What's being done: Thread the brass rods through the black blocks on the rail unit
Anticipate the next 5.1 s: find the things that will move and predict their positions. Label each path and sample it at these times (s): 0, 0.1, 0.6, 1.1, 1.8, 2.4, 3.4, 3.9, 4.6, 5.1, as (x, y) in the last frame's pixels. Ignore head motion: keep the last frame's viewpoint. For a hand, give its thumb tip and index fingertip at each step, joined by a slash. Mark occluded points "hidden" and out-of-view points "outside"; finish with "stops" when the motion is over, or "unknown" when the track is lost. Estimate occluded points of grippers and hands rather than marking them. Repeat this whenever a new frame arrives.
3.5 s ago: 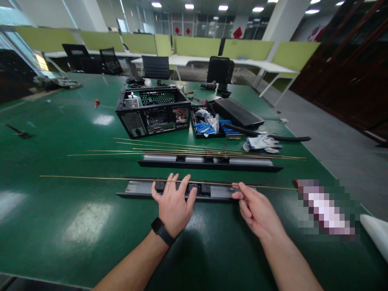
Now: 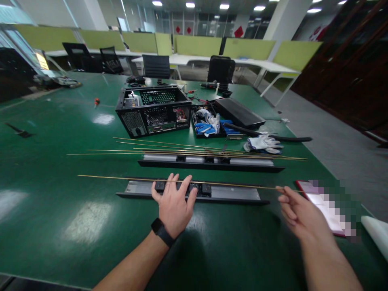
long thin brass rod: (207, 184) (194, 183) (173, 182) (198, 182) (222, 185) (169, 182) (224, 185) (190, 182) (181, 183) (229, 185)
right hand: (279, 187)/(274, 189) (269, 186)/(264, 187) (248, 184)/(242, 186) (274, 185)/(270, 186) (296, 191)/(294, 189) (244, 182)/(239, 186) (298, 188)/(296, 188) (266, 185)/(262, 186) (255, 185)/(251, 186) (301, 189)/(300, 189)

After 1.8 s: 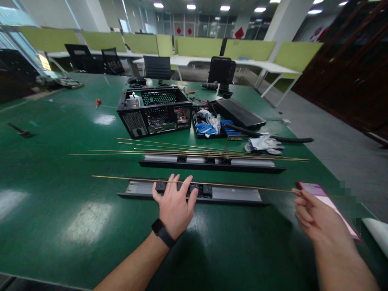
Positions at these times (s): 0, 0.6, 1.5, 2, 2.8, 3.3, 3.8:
long thin brass rod: (222, 185) (169, 182) (225, 185) (191, 182) (182, 183) (229, 185) (195, 183)
right hand: (298, 191)/(295, 190) (245, 182)/(240, 186) (299, 189)/(297, 189) (268, 185)/(263, 187) (257, 185)/(252, 186) (303, 189)/(301, 189) (270, 186)/(265, 187)

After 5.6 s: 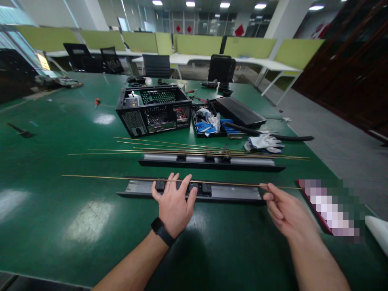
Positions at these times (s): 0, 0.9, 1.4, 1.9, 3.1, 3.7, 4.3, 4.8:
long thin brass rod: (192, 181) (192, 181) (240, 185) (190, 181) (226, 184) (186, 181) (165, 180) (165, 180)
right hand: (264, 184)/(260, 186) (268, 187)/(262, 185) (312, 192)/(316, 192) (265, 184)/(260, 185) (296, 189)/(297, 187) (259, 182)/(256, 185) (233, 180)/(229, 184) (234, 181)/(229, 184)

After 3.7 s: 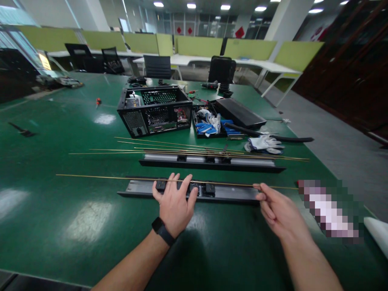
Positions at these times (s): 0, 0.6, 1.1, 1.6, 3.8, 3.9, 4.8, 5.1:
long thin brass rod: (186, 181) (166, 180) (166, 180) (221, 184) hidden (188, 181) (221, 183) (232, 184)
right hand: (260, 183)/(257, 186) (234, 180)/(229, 184) (234, 181)/(230, 185) (292, 190)/(291, 189) unknown

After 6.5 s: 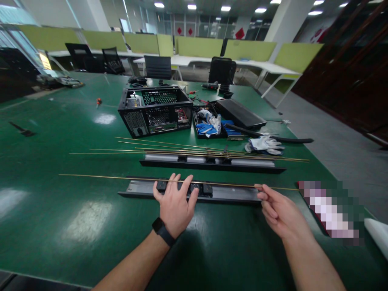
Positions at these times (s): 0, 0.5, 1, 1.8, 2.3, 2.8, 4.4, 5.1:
long thin brass rod: (189, 181) (231, 185) (194, 182) (197, 181) (230, 186) (192, 182) (202, 183) (173, 181)
right hand: (261, 185)/(258, 185) (300, 191)/(302, 188) (268, 185)/(264, 187) (271, 187)/(267, 186) (301, 192)/(300, 191) (267, 187)/(262, 187) (278, 188)/(275, 188) (244, 183)/(240, 185)

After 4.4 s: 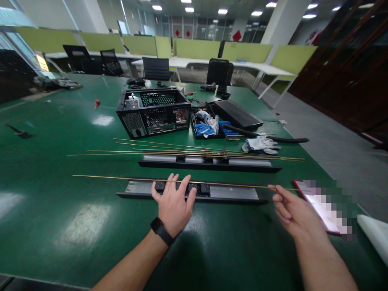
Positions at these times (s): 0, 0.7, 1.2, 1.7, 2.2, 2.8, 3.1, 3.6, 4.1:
long thin brass rod: (201, 183) (171, 181) (221, 184) (194, 181) (166, 180) (183, 181) (177, 181) stops
small black block: (206, 190) (206, 190) (206, 190) (206, 190) (206, 190) (206, 190) (206, 190) (206, 190) (219, 192)
right hand: (274, 186)/(271, 186) (241, 182)/(237, 184) (290, 190)/(289, 187) (266, 185)/(262, 186) (230, 182)/(224, 184) (256, 185)/(252, 185) (246, 182)/(241, 184) stops

